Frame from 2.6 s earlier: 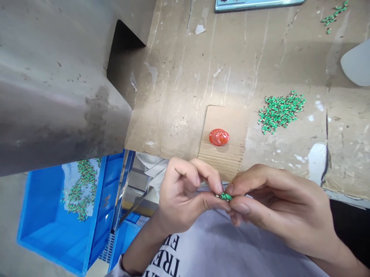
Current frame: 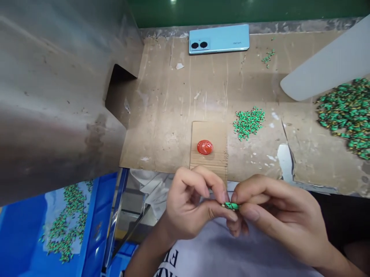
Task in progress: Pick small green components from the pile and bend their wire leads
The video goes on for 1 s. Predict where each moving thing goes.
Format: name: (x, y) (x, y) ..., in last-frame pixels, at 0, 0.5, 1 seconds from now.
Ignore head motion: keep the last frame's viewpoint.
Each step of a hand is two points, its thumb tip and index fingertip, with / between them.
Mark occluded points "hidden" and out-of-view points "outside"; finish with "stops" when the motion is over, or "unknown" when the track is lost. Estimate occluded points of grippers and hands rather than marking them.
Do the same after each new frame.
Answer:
left hand: (252, 232)/(205, 202) (250, 230)/(192, 205) (236, 206)/(185, 207)
right hand: (239, 208)/(237, 210) (236, 208)/(234, 208) (240, 206)/(229, 209)

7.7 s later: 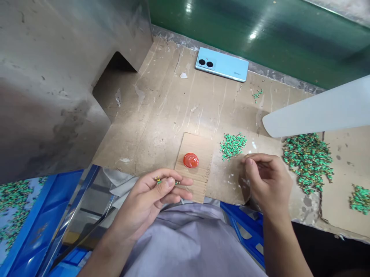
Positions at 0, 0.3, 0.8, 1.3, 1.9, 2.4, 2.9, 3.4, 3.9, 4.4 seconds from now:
handful of green and brass components: (164, 182) (162, 181) (169, 180) (173, 195) (168, 188) (163, 182) (168, 186) (165, 182) (163, 183) (163, 185)
small green pin component: hidden (233, 160) hidden hidden hidden (208, 174) (208, 169) (201, 163) (198, 163) (203, 164)
left hand: (182, 178)/(182, 179) (177, 172)/(178, 184) (185, 176)/(189, 176) (185, 189)/(195, 192) (201, 208)/(211, 211) (183, 178)/(185, 179) (179, 178)/(180, 183) (182, 177)/(184, 175) (181, 176)/(181, 178) (184, 181)/(181, 182)
right hand: (245, 159)/(246, 160) (239, 163)/(237, 160) (219, 175)/(216, 174) (202, 181)/(201, 184) (205, 178)/(204, 182) (208, 175)/(209, 174) (207, 170)/(211, 175) (204, 165)/(202, 168) (201, 165)/(199, 169) (205, 167)/(205, 172)

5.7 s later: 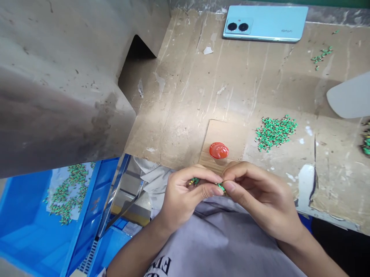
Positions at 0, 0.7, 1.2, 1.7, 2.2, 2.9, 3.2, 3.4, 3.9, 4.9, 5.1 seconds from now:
handful of green and brass components: (194, 182) (198, 182) (194, 184) (198, 193) (197, 194) (188, 167) (185, 158) (188, 164) (187, 180) (201, 181) (201, 182)
small green pin component: (221, 185) (222, 189) (222, 189) (228, 191) (224, 194) (299, 175) hidden hidden hidden hidden hidden
small green pin component: hidden hidden hidden hidden hidden hidden hidden hidden (274, 145) (238, 172) (227, 178)
left hand: (231, 192)/(220, 183) (230, 199)/(216, 187) (228, 193)/(216, 186) (226, 195)/(231, 188) (221, 197)/(228, 201) (214, 170)/(210, 164) (187, 160)/(186, 150) (196, 161)/(197, 153) (214, 174)/(213, 166) (227, 177)/(228, 175) (230, 179)/(225, 177)
right hand: (223, 182)/(223, 190) (226, 190)/(225, 197) (219, 195)/(216, 194) (235, 194)/(225, 200) (234, 198)/(223, 207) (306, 176)/(302, 178) outside outside (278, 146)/(275, 149) (237, 174)/(235, 178) (231, 178)/(228, 183)

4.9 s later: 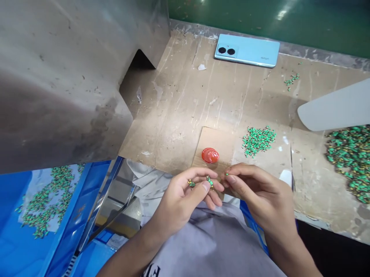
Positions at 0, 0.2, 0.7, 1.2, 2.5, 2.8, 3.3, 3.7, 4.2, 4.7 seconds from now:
handful of green and brass components: (194, 183) (193, 184) (193, 185) (181, 179) (181, 181) (183, 186) (183, 187) (184, 188) (187, 187) (187, 189)
small green pin component: (227, 175) (217, 180) (222, 168) (226, 157) (223, 175) (213, 184) (211, 187) (211, 190) (212, 194) (213, 195)
left hand: (217, 179)/(218, 178) (219, 181)/(216, 180) (218, 182)/(213, 186) (208, 171)/(203, 172) (215, 187)/(206, 180) (222, 198)/(213, 184) (222, 196)/(213, 185) (224, 198)/(214, 190) (220, 198)/(207, 191) (223, 203)/(208, 193)
right hand: (226, 176)/(224, 180) (221, 181)/(218, 185) (218, 187)/(211, 187) (228, 160)/(227, 165) (224, 174)/(223, 181) (215, 184)/(214, 192) (213, 185)/(212, 192) (213, 186)/(214, 196) (214, 191)/(214, 200) (212, 191)/(215, 200)

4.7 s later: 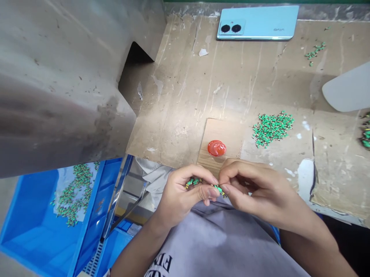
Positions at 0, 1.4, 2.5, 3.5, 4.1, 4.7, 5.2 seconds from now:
handful of green and brass components: (193, 183) (193, 187) (194, 187) (194, 168) (198, 175) (202, 183) (198, 179)
small green pin component: hidden hidden hidden (275, 137) (274, 142) (247, 159) (224, 174)
left hand: (230, 198)/(215, 187) (237, 201)/(222, 185) (216, 189)/(223, 189) (197, 165)/(201, 157) (206, 168)/(209, 174) (227, 179)/(230, 181) (222, 174)/(222, 176)
right hand: (220, 185)/(222, 195) (227, 195)/(221, 197) (229, 190)/(220, 200) (278, 137)/(276, 140) (281, 142)/(282, 136) (256, 163)/(258, 167) (233, 178)/(223, 176)

